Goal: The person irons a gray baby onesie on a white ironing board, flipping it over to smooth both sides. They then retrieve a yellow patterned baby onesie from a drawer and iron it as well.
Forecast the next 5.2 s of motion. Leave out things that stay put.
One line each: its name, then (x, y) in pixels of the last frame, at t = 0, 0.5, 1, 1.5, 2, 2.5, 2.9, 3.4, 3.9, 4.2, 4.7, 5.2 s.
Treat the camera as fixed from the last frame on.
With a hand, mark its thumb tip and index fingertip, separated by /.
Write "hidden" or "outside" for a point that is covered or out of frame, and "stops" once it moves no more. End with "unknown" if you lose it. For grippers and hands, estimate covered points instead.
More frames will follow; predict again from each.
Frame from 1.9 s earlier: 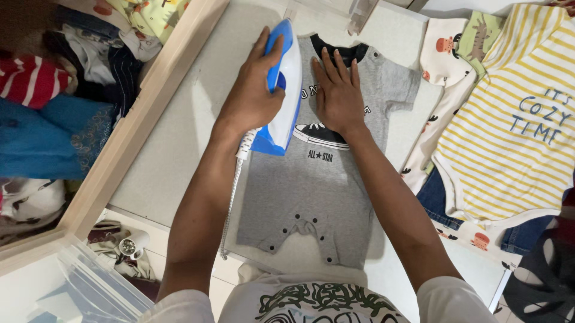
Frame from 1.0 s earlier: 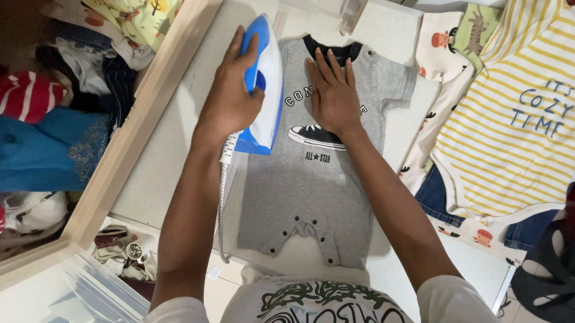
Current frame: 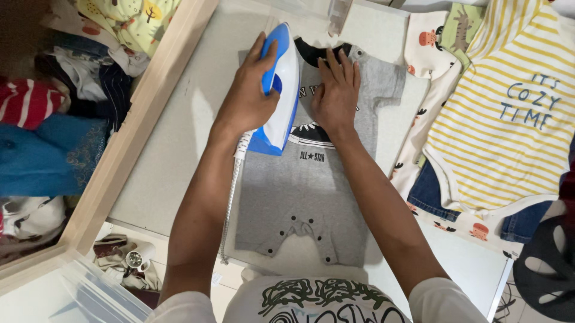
blue and white clothes iron: (277, 92) (285, 107) (276, 157) (269, 207) (266, 215) (304, 155) (312, 119) (316, 110) (312, 154) (305, 172) (303, 177) (332, 123)
left hand: (273, 90)/(275, 41) (284, 109)/(289, 59) (273, 163)/(277, 114) (269, 213)/(273, 165) (265, 223)/(268, 176) (302, 156)/(306, 110) (312, 111)/(316, 65) (318, 102)/(321, 57) (312, 156)/(314, 109) (304, 178)/(309, 132) (299, 182)/(303, 134) (332, 119)/(328, 72)
right hand: (325, 87)/(322, 59) (313, 86)/(324, 53) (309, 82)/(322, 50) (310, 78)/(321, 48) (354, 91)/(365, 61) (358, 92)/(370, 62) (357, 94)/(370, 64) (357, 93)/(369, 63) (357, 92)/(369, 61) (357, 95)/(369, 63) (331, 166)/(341, 133) (368, 143)/(375, 113)

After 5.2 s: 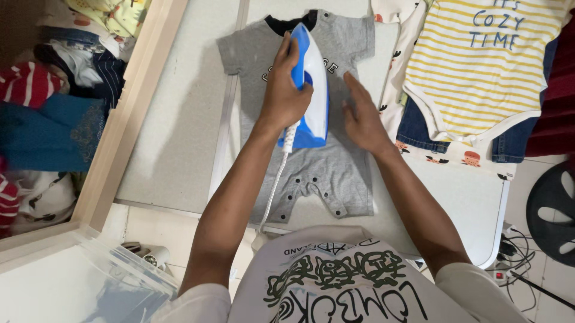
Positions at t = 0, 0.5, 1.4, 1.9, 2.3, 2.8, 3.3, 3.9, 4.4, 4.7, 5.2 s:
blue and white clothes iron: (306, 88) (313, 74) (318, 106) (333, 154) (330, 147) (328, 137) (342, 159) (334, 121) (321, 95) (318, 87) (312, 81)
left hand: (306, 84)/(293, 37) (303, 45)/(295, 13) (282, 76)/(281, 50) (281, 73)/(281, 48) (296, 116)/(290, 91) (297, 128)/(296, 102) (297, 131)/(295, 105) (301, 144)/(296, 114) (290, 154)/(287, 132) (289, 197)/(279, 161) (279, 142)/(274, 121)
right hand: (345, 105)/(347, 72) (320, 50)/(325, 25) (322, 107)/(315, 55) (343, 158)/(329, 104) (338, 151)/(329, 100) (332, 139)/(325, 89) (347, 165)/(341, 114) (336, 121)/(336, 71) (323, 88)/(319, 42) (320, 81)/(319, 34) (309, 71)/(314, 23)

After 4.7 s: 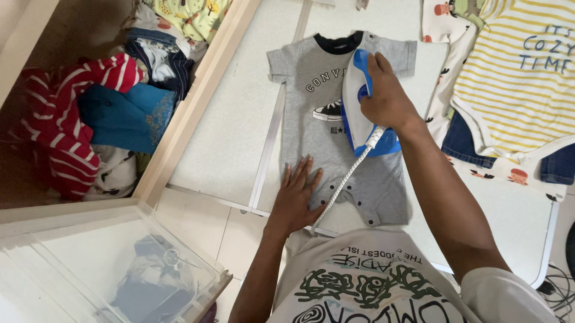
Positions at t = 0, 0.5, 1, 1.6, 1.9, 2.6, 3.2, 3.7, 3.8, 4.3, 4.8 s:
blue and white clothes iron: (367, 103) (361, 97) (365, 88) (378, 78) (386, 76) (401, 78) (409, 89) (383, 75) (370, 73) (393, 74) (365, 76)
left hand: (327, 206)/(320, 170) (322, 152)/(320, 132) (338, 75)/(336, 59) (337, 82)/(334, 59) (338, 81)/(334, 60) (337, 80)/(332, 58) (335, 79)/(331, 57) stops
right hand: (369, 97)/(373, 53) (359, 87)/(369, 43) (369, 84)/(370, 37) (384, 72)/(383, 25) (389, 70)/(391, 23) (406, 75)/(411, 25) (418, 83)/(413, 38) (389, 65)/(393, 21) (377, 62)/(382, 19) (398, 64)/(402, 20) (376, 69)/(376, 24)

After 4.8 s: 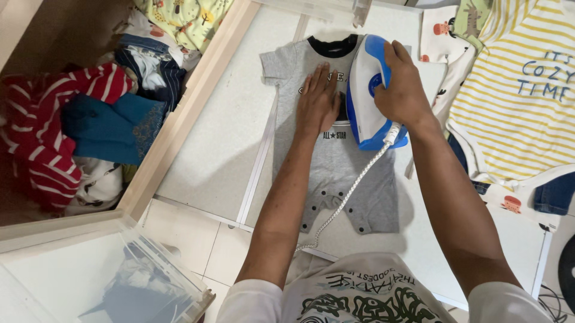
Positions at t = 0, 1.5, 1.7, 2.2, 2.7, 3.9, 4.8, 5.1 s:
blue and white clothes iron: (374, 93) (370, 115) (380, 126) (382, 145) (385, 147) (391, 174) (386, 127) (388, 126)
left hand: (337, 93)/(334, 70) (337, 89)/(336, 65) (344, 96)/(337, 65) (352, 98)/(334, 64) (350, 84)/(330, 52) (362, 128)/(358, 108) (358, 151)/(355, 123) (359, 151)/(356, 122)
right hand: (385, 87)/(388, 43) (376, 113)/(375, 70) (385, 125)/(380, 82) (388, 146)/(385, 101) (392, 148)/(385, 105) (393, 177)/(393, 134) (390, 123)/(392, 83) (394, 123)/(392, 81)

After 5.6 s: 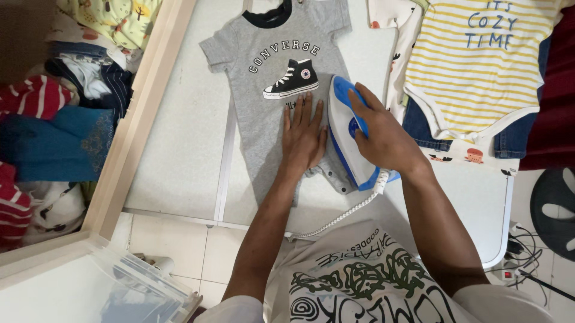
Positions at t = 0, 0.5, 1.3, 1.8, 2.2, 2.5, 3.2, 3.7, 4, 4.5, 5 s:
blue and white clothes iron: (356, 133) (361, 143) (337, 80) (368, 70) (342, 73) (323, 75) (352, 81) (339, 85) (311, 87) stops
left hand: (325, 129)/(319, 101) (327, 135)/(322, 106) (319, 153)/(307, 124) (316, 154)/(303, 124) (296, 126)/(287, 102) (298, 128)/(287, 102) (295, 128)/(284, 104) (293, 129)/(282, 105) (285, 129)/(279, 102) (283, 130)/(282, 102) (285, 134)/(285, 105)
right hand: (360, 134)/(350, 90) (362, 141)/(360, 98) (337, 70)/(332, 29) (371, 60)/(373, 15) (343, 63)/(340, 16) (326, 66)/(317, 22) (356, 77)/(348, 33) (347, 79)/(339, 35) (316, 82)/(310, 37) (305, 80)/(301, 36) (307, 77)/(305, 33)

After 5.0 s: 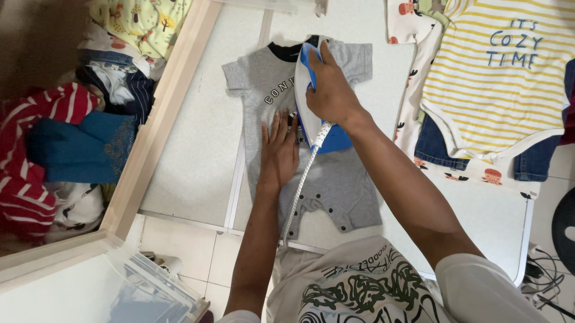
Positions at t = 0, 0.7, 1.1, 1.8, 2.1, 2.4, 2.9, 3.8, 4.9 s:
blue and white clothes iron: (316, 99) (327, 97) (328, 97) (313, 130) (308, 149) (294, 162) (287, 141) (279, 155) (276, 152)
left hand: (293, 144)/(293, 116) (347, 79)/(308, 39) (333, 85)/(312, 41) (313, 130)/(304, 83) (308, 155)/(300, 106) (288, 169)/(282, 120) (284, 140)/(275, 96) (280, 154)/(278, 116) (278, 156)/(273, 108)
right hand: (315, 90)/(314, 47) (350, 85)/(348, 60) (356, 80)/(350, 51) (331, 80)/(345, 52) (328, 80)/(343, 50) (328, 80)/(343, 50) (329, 81)/(344, 51) (326, 77)/(340, 49) (304, 130)/(296, 105)

